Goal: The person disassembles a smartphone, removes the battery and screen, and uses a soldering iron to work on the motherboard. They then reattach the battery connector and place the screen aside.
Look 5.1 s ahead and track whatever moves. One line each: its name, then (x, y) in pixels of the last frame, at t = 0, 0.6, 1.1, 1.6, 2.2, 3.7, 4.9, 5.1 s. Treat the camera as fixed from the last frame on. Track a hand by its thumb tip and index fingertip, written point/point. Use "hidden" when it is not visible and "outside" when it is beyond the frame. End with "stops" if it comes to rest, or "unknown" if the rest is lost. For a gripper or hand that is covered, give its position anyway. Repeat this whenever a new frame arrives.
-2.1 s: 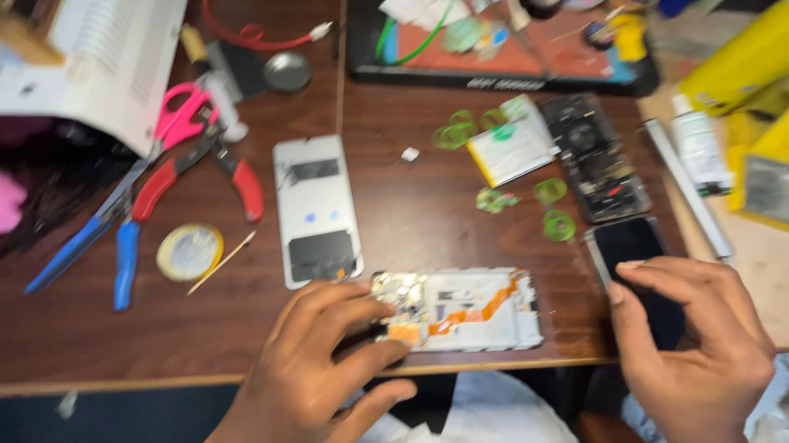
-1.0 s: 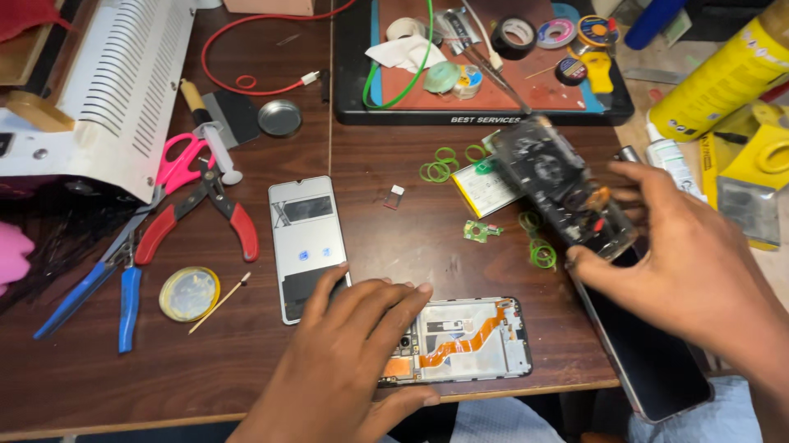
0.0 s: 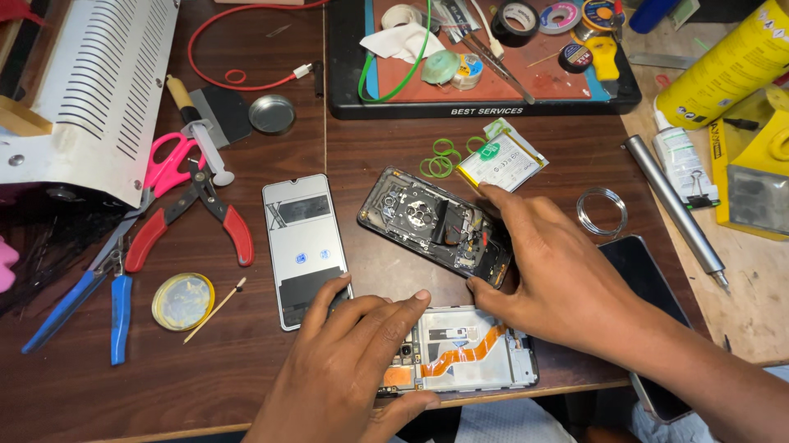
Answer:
silver pen-shaped electric screwdriver: (674, 208) (674, 208) (674, 208) (781, 246) (655, 258) (567, 224) (596, 258) (597, 264)
left hand: (432, 408)/(416, 291) (436, 397)/(418, 286) (436, 389)/(416, 282) (432, 395)/(417, 290) (440, 385)/(416, 282) (432, 375)/(414, 294) (474, 282)/(453, 259) (471, 287)/(457, 272)
right hand: (475, 288)/(488, 186) (532, 218)/(523, 202) (699, 202)/(712, 194) (751, 242)/(751, 235) (613, 262)/(631, 245) (510, 236)/(525, 216) (582, 269)/(583, 254) (585, 278)/(586, 256)

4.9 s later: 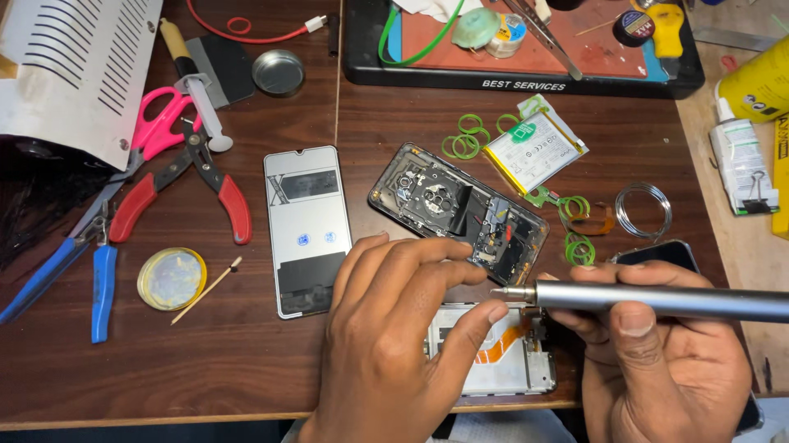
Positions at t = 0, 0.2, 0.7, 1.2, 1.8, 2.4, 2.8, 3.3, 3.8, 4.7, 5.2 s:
black phone back housing: (459, 214) (459, 214) (459, 214) (464, 209) (474, 178) (497, 169) (442, 127) (431, 201) (469, 219) (458, 234) (443, 235)
silver pen-shaped electric screwdriver: (666, 300) (668, 307) (689, 311) (656, 303) (686, 269) (780, 310) outside (762, 345) (734, 338) (701, 307) (686, 277)
black motherboard cover plate with camera cutouts: (436, 199) (436, 199) (436, 199) (440, 201) (448, 174) (475, 166) (410, 127) (400, 206) (446, 217) (445, 233) (430, 230)
left hand: (500, 306)/(476, 276) (495, 312)/(480, 292) (413, 281)/(413, 257) (422, 275)/(421, 249) (426, 227)/(430, 209) (464, 193)/(461, 188) (409, 182)/(400, 174) (389, 269)/(382, 259) (432, 266)/(438, 253) (432, 287)/(442, 264) (464, 273)/(460, 232)
right hand: (628, 296)/(628, 276) (631, 309)/(633, 281) (653, 305)/(656, 289) (555, 289)/(579, 263) (561, 249)/(582, 229) (712, 287)/(739, 268) (726, 311)/(756, 289) (704, 325)/(733, 307) (680, 315)/(699, 301) (650, 285)/(666, 273) (620, 259)/(644, 237)

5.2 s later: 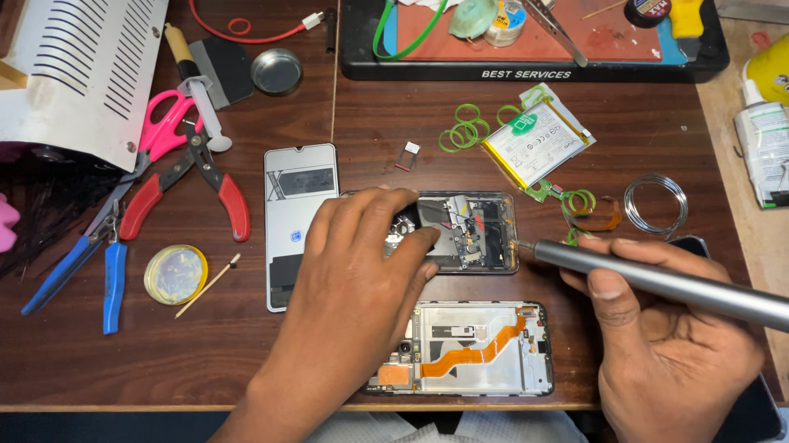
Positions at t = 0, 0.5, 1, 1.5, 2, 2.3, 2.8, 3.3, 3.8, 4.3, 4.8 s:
silver pen-shaped electric screwdriver: (666, 282) (622, 262) (588, 225) (583, 222) (584, 221) (603, 233) (639, 277) (648, 300) (644, 314) (636, 305) (584, 311)
left hand: (435, 273)/(431, 231) (430, 266)/(393, 184) (424, 274)/(383, 190) (420, 277)/(379, 193) (423, 278)/(379, 191) (412, 265)/(395, 210) (444, 312)/(426, 301) (451, 336)/(433, 329) (451, 335)/(430, 332) (370, 368)/(345, 315) (375, 407)/(355, 355)
right hand: (594, 262)/(621, 238) (515, 252)/(532, 217) (485, 226)/(496, 190) (479, 227)/(493, 194) (483, 224)/(500, 191) (559, 235)/(563, 209) (617, 278)/(597, 251) (624, 304)/(607, 271) (605, 313)/(608, 278) (647, 310)/(632, 291) (574, 321)/(586, 304)

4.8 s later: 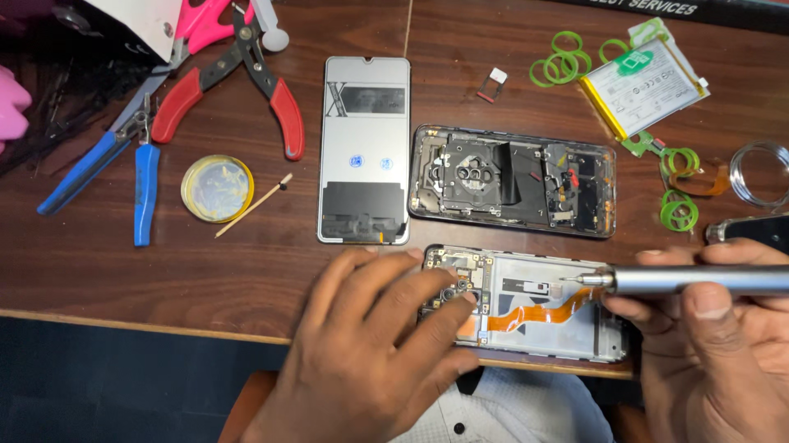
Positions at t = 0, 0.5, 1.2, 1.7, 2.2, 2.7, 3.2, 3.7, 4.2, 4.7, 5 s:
silver pen-shaped electric screwdriver: (715, 279) (699, 279) (705, 305) (720, 311) (688, 361) (681, 341) (668, 366) (664, 350) (757, 302) outside outside
left hand: (470, 358)/(455, 299) (417, 330)/(384, 261) (434, 423)/(457, 356) (434, 423)/(453, 358) (435, 410)/(456, 351) (429, 414)/(453, 358) (436, 409)/(453, 356) (424, 368)/(451, 351) (406, 371)/(446, 343) (448, 383)/(465, 316) (475, 240)/(472, 155)
right hand: (705, 288)/(712, 272) (721, 300)/(719, 281) (714, 323)/(718, 301) (715, 319)/(722, 300) (637, 355)/(689, 332) (634, 340)/(676, 325) (605, 356)/(654, 330) (617, 341)/(666, 329) (761, 321)/(758, 308) (758, 315)/(752, 298) (757, 323)/(758, 307)

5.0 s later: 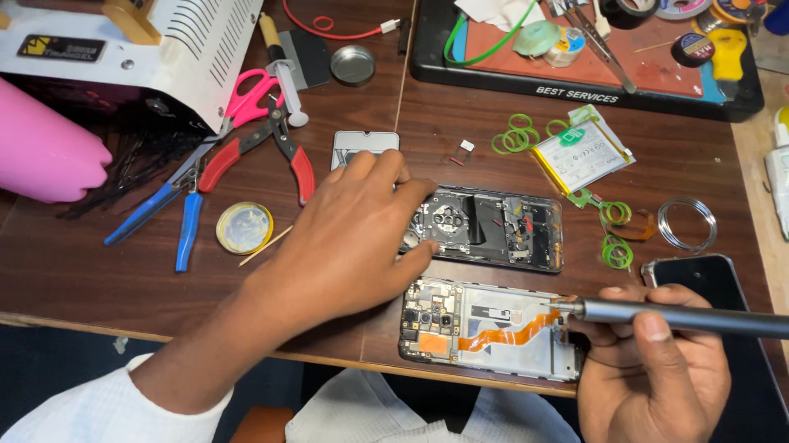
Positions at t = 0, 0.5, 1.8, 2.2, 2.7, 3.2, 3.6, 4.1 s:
silver pen-shaped electric screwdriver: (690, 317) (684, 322) (677, 323) (677, 323) (655, 319) stops
black motherboard cover plate with camera cutouts: (449, 220) (454, 219) (457, 222) (455, 281) (449, 324) (444, 322) (450, 293) (442, 262)
left hand: (428, 250)/(425, 188) (443, 249)/(433, 189) (453, 198)/(460, 189) (447, 255)/(454, 251) (429, 289)/(441, 289) (427, 286)/(436, 286) (422, 259)/(434, 256) (414, 226)/(430, 227)

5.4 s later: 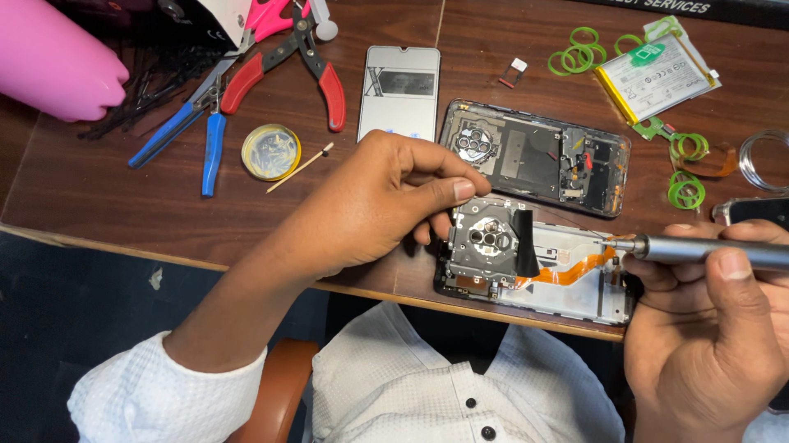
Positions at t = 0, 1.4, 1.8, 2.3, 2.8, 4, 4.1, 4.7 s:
black motherboard cover plate with camera cutouts: (491, 239) (479, 203) (489, 229) (489, 243) (485, 256) (477, 245) stops
left hand: (469, 185)/(486, 188) (458, 158)/(470, 160) (472, 178)/(487, 181) (474, 193)/(489, 197) (472, 209)/(484, 211) (458, 196)/(468, 180) (459, 208)/(467, 183) (457, 286)/(466, 206)

